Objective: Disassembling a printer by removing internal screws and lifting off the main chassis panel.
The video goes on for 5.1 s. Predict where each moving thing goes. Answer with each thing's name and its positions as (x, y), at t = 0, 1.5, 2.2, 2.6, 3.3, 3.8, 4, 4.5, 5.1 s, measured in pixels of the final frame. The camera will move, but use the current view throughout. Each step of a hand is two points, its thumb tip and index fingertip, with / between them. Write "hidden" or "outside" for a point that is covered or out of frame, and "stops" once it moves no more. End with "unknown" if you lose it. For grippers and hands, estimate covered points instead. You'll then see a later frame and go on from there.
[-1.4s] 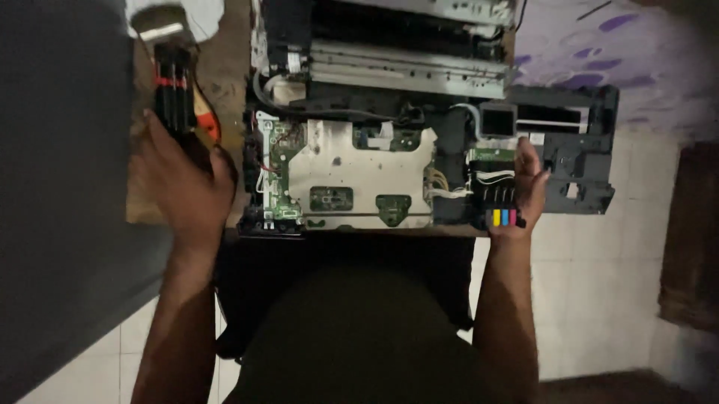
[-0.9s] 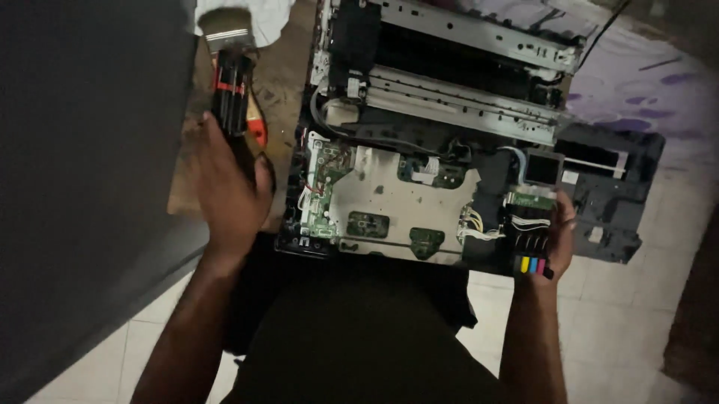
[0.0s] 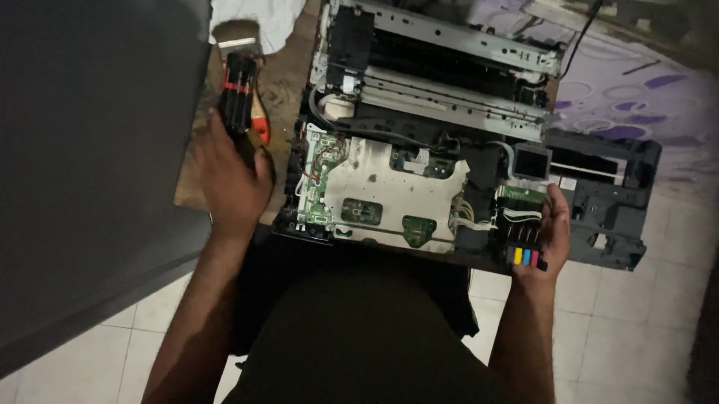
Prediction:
black and red screwdriver: (237, 94) (630, 251) (574, 250) (574, 255) (571, 253) (568, 260) (567, 269) (566, 272) (574, 248)
left hand: (260, 152)/(211, 109) (525, 254)/(529, 253) (500, 256)/(487, 254) (496, 258)/(489, 257) (495, 256)/(492, 258) (491, 260)/(493, 259) (487, 262)/(491, 256) (490, 264)/(493, 254) (500, 260)/(496, 247)
right hand: (563, 219)/(554, 188) (601, 260)/(677, 194) (542, 255)/(631, 196) (542, 259)/(635, 200) (519, 254)/(625, 204) (527, 257)/(626, 206) (563, 277)/(623, 241) (561, 325)/(630, 216) (558, 300)/(652, 204)

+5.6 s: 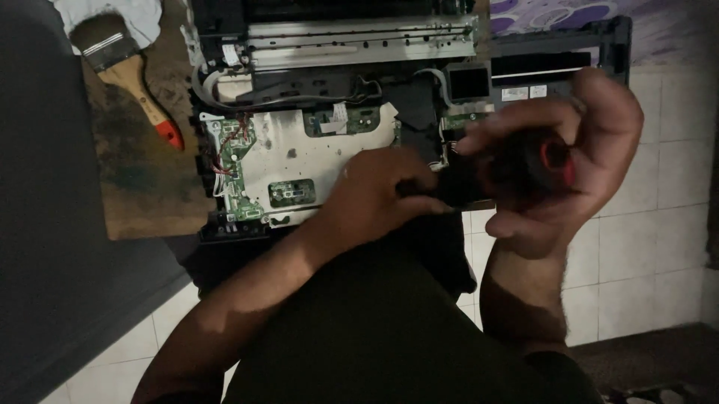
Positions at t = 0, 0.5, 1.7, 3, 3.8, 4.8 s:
black and red screwdriver: (508, 171) (498, 184) (474, 175) (485, 181) (487, 190) (503, 187)
left hand: (444, 210)/(435, 189) (443, 212)/(431, 189) (432, 200)/(436, 187) (404, 209)/(413, 188) (416, 210)/(418, 188) (432, 211)/(421, 197)
right hand: (482, 227)/(579, 84) (476, 225)/(558, 83) (453, 211)/(478, 119) (481, 222)/(443, 158) (516, 206)/(475, 168) (432, 210)/(476, 148)

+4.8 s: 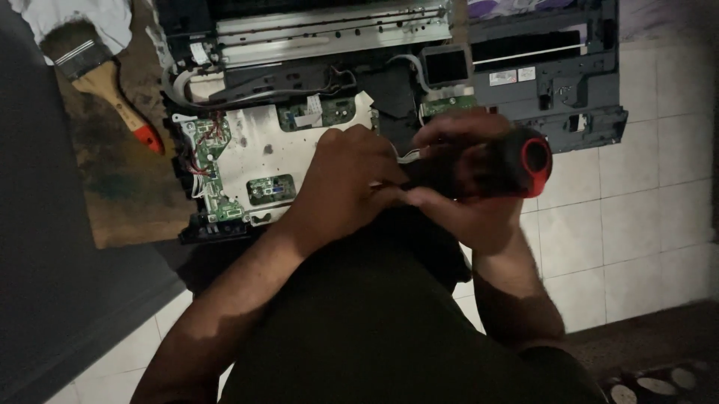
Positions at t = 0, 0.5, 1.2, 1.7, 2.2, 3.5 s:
black and red screwdriver: (483, 168) (476, 157) (488, 165) (469, 187) (477, 167) (307, 247)
left hand: (416, 199)/(405, 185) (416, 193)/(413, 184) (427, 200)/(414, 186) (418, 205)/(412, 185) (432, 206)/(405, 185) (318, 218)/(327, 204)
right hand: (410, 196)/(448, 129) (421, 200)/(468, 91) (459, 180)/(511, 117) (452, 236)/(468, 143) (468, 198)/(508, 113) (394, 203)/(380, 184)

